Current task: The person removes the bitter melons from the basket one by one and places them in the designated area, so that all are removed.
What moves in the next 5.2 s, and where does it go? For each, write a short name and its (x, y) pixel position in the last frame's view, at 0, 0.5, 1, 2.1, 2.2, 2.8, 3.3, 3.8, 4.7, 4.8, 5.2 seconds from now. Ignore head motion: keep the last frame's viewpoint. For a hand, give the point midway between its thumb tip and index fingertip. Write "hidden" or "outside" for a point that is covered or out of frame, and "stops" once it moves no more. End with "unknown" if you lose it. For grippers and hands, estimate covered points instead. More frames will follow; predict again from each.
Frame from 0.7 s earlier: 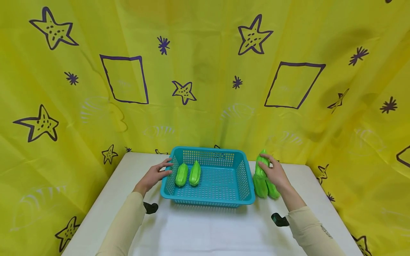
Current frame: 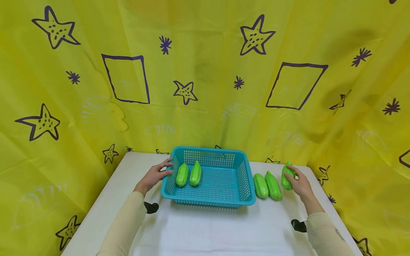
green bitter melon: (287, 176) (290, 181) (285, 186) stops
right hand: (290, 169) (291, 175) (285, 180) (289, 176) (291, 173) (287, 153) (270, 146) (255, 145) (223, 152) (219, 154) (212, 160)

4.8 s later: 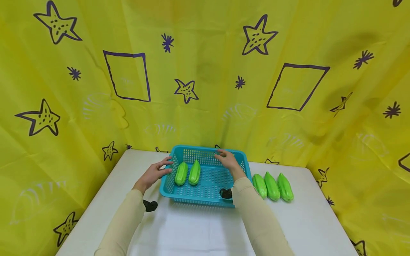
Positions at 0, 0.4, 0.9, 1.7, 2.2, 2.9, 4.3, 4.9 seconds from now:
green bitter melon: (195, 173) (195, 173) (195, 173) (195, 173) (194, 173) (198, 174) (220, 156) (247, 169)
right hand: (219, 153) (212, 160) (208, 163) (199, 164) (195, 169) (197, 171) (219, 152) (248, 163)

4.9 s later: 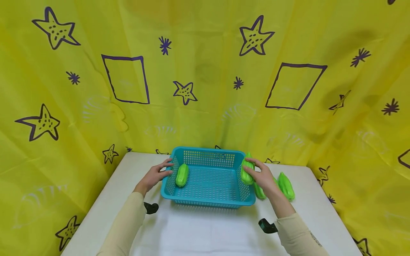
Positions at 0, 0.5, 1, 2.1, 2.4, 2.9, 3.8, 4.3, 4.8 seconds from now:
green bitter melon: (247, 169) (263, 197) (276, 214) (272, 215) stops
right hand: (248, 163) (264, 187) (275, 205) (271, 209) (271, 209) (275, 207) (279, 180) (251, 153) (216, 136)

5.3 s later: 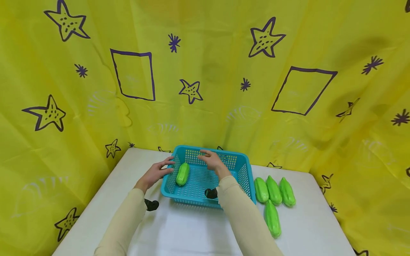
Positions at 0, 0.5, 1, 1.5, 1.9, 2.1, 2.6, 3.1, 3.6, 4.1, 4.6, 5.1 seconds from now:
green bitter melon: (183, 174) (183, 174) (183, 174) (183, 174) (189, 174) (192, 174) (196, 174) (200, 168) (207, 156) (220, 155) (239, 167) (246, 178)
right hand: (202, 153) (190, 161) (185, 168) (183, 171) (187, 172) (189, 172) (195, 172) (199, 165) (206, 150) (218, 151) (240, 163) (247, 174)

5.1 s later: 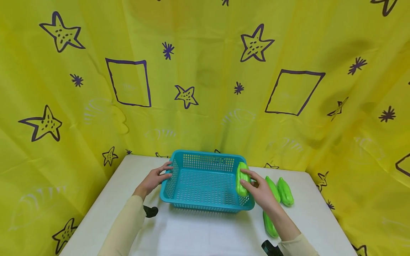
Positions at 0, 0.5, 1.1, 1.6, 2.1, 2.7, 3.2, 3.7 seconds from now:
green bitter melon: (243, 179) (248, 185) (257, 198) (269, 203) (285, 209) (288, 217) (287, 220) (286, 220)
right hand: (243, 175) (249, 181) (259, 193) (271, 197) (288, 201) (289, 211) (286, 214) (286, 214)

